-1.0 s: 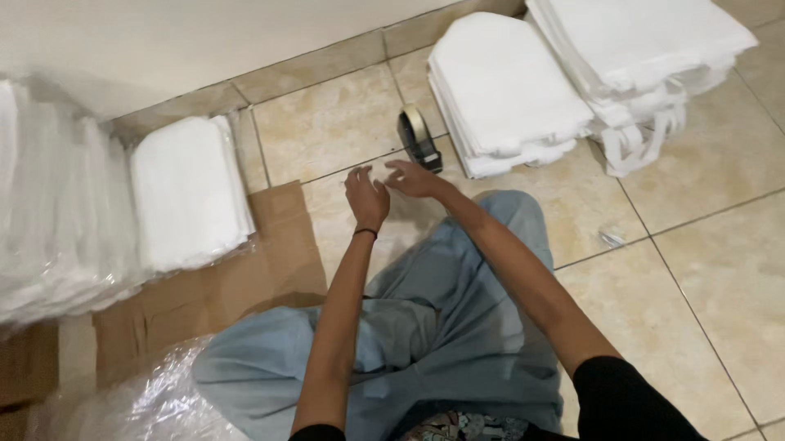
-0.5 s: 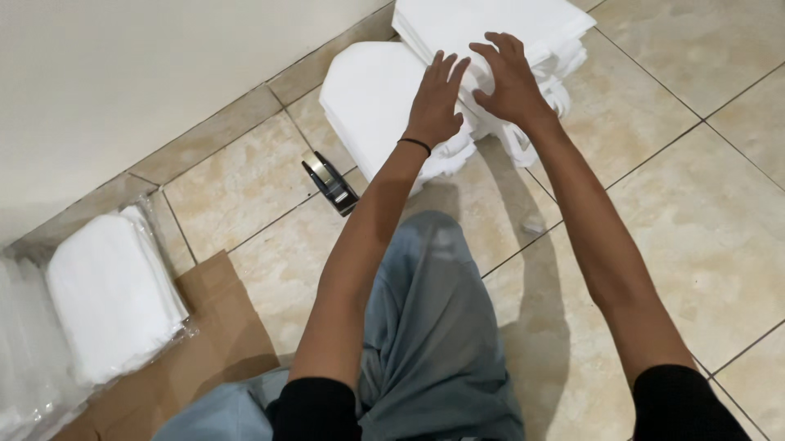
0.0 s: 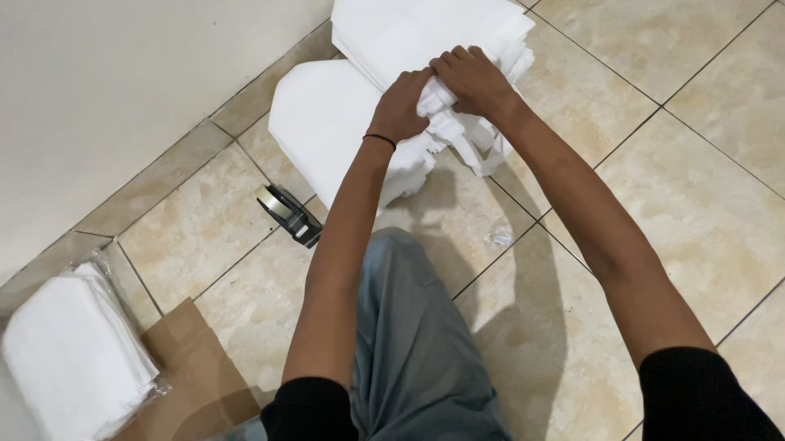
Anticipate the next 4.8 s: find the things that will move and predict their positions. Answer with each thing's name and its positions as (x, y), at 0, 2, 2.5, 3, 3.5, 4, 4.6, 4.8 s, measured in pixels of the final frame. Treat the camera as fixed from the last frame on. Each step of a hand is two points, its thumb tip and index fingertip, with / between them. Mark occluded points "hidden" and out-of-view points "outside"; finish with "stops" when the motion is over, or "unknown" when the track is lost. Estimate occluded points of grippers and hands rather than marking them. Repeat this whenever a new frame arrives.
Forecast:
stack of white fabric tote bags: (423, 31) (91, 293) (196, 263) (186, 275) (154, 280) (194, 313) (209, 308) (201, 319)
left hand: (423, 115)/(434, 73) (4, 285)/outside (221, 309)/(216, 318) (232, 329)/(224, 326) (152, 337)/(126, 344) (158, 344)/(161, 309) (213, 334)/(180, 333) (247, 396)/(195, 345)

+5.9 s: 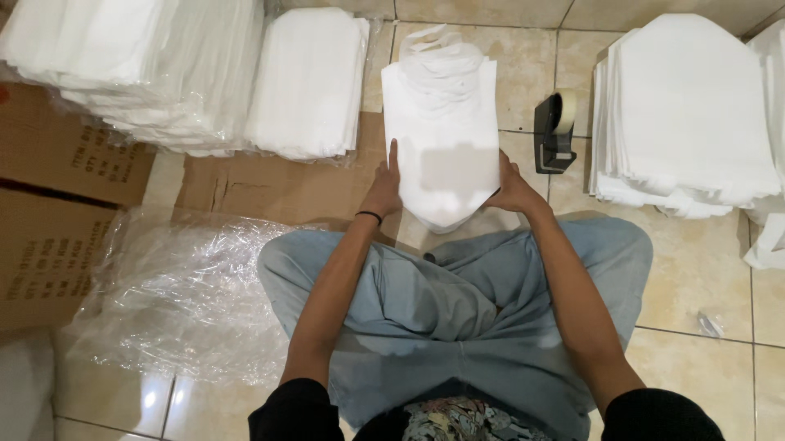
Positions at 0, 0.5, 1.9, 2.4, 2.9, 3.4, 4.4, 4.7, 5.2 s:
stack of white fabric tote bags: (442, 137) (442, 134) (454, 110) stops
left hand: (395, 203)/(393, 142) (403, 184)/(385, 154) (444, 207)/(451, 186) (445, 179)/(448, 177) (441, 173)/(443, 165) (441, 172)/(448, 164) (443, 173)/(447, 168) (445, 175)/(448, 173) (449, 178)/(452, 175)
right hand: (470, 207)/(495, 142) (500, 166)/(500, 154) (467, 194)/(457, 188) (468, 171)/(463, 172) (467, 191)/(465, 167) (459, 201)/(454, 197) (471, 205)/(463, 193) (471, 205)/(464, 200) (470, 186)/(468, 182)

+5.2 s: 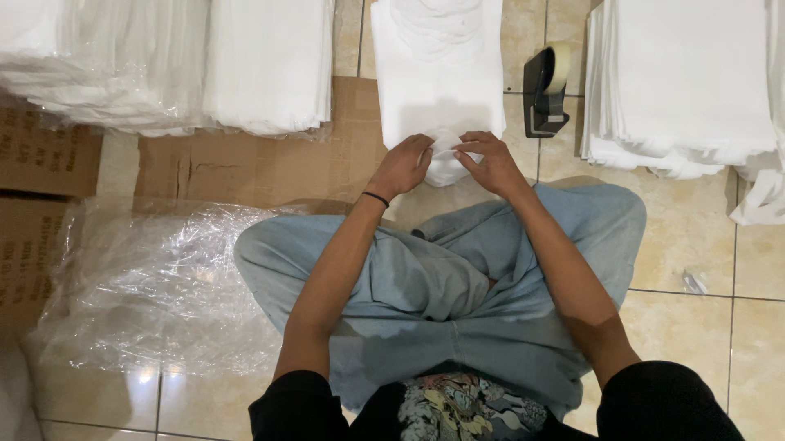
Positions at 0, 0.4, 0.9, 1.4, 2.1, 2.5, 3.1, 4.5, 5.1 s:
left hand: (434, 150)/(437, 146) (439, 155)/(439, 147) (427, 159)/(441, 150) (429, 159)/(438, 154) (437, 159)/(437, 150) (434, 160)/(436, 150) (430, 171)/(437, 159) (446, 82)/(424, 61) (429, 170)/(443, 156)
right hand: (457, 157)/(455, 153) (457, 164)/(461, 154) (461, 161)/(469, 148) (452, 157)/(453, 146) (457, 157)/(461, 153) (454, 157)/(450, 149) (453, 159)/(453, 159) (455, 172)/(445, 170) (452, 161)/(450, 154)

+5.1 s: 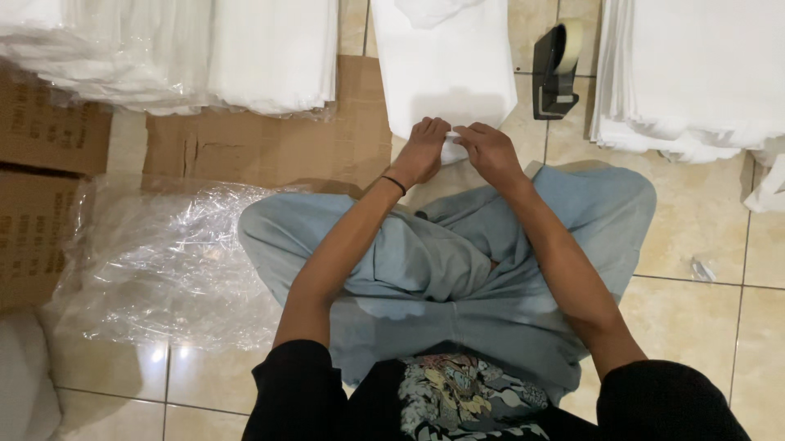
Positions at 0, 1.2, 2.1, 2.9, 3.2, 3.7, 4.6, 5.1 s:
left hand: (433, 148)/(448, 134) (439, 135)/(451, 132) (443, 147)/(451, 136) (417, 136)/(426, 126) (412, 123)/(419, 117) (400, 107)/(403, 98) (388, 104)/(391, 91) (390, 108)/(393, 95)
right hand: (457, 137)/(454, 130) (467, 153)/(460, 142) (462, 137)/(455, 138) (465, 131)/(459, 126) (462, 134)/(455, 128) (464, 134)/(455, 129) (493, 126)/(506, 77) (487, 134)/(485, 79)

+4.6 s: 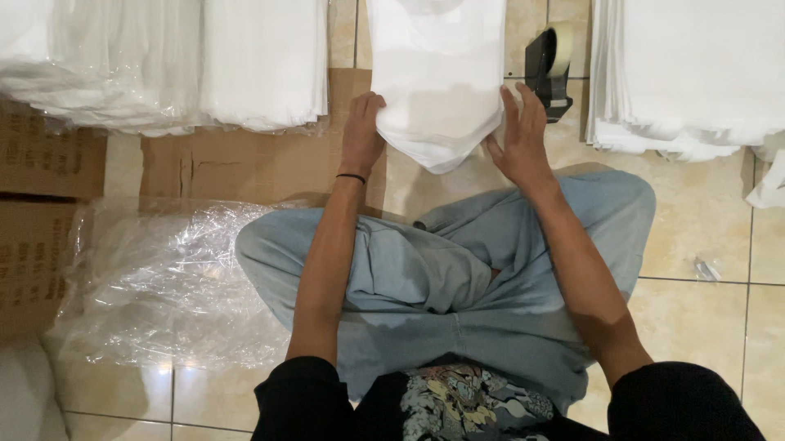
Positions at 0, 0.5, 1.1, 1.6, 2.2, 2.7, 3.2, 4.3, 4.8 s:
left hand: (381, 118)/(383, 106) (382, 123)/(385, 110) (382, 125)/(382, 110) (386, 125)/(387, 112) (388, 146)/(387, 96) (398, 149)/(395, 96) (419, 136)/(425, 126) (419, 144)/(424, 133) (423, 152)/(421, 135)
right hand: (486, 137)/(497, 90) (480, 146)/(476, 92) (482, 126)/(486, 85) (496, 102)/(482, 95) (489, 104)/(497, 86) (492, 101)/(504, 83) (492, 89)/(505, 77) (441, 148)/(438, 146) (437, 139)/(437, 134)

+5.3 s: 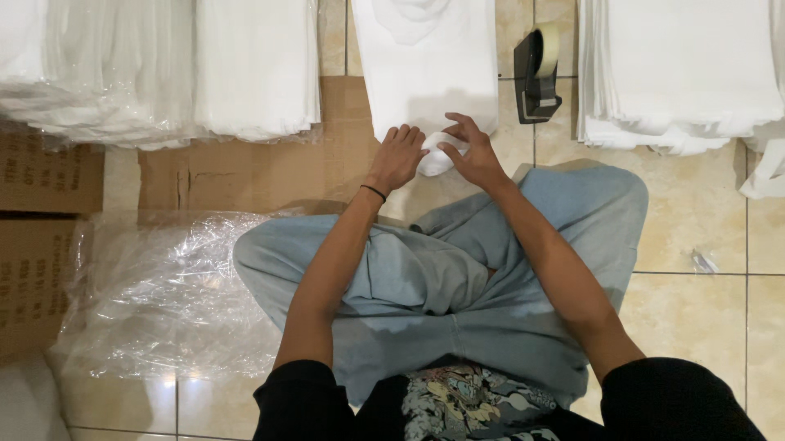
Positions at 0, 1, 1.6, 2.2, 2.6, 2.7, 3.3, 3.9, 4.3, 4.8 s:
left hand: (429, 150)/(420, 142) (432, 147)/(434, 142) (430, 148)/(433, 143) (428, 143)/(427, 137) (427, 142)/(431, 133) (428, 144)/(431, 137) (429, 148)/(432, 138) (391, 136)/(396, 118) (419, 146)/(429, 136) (414, 149)/(427, 136)
right hand: (439, 144)/(441, 122) (446, 169)/(439, 165) (443, 168)/(442, 163) (438, 149)/(443, 145) (444, 138)/(445, 142) (445, 137)/(444, 141) (445, 145)/(443, 138) (449, 143)/(441, 138) (434, 162)/(446, 143) (442, 173)/(437, 160)

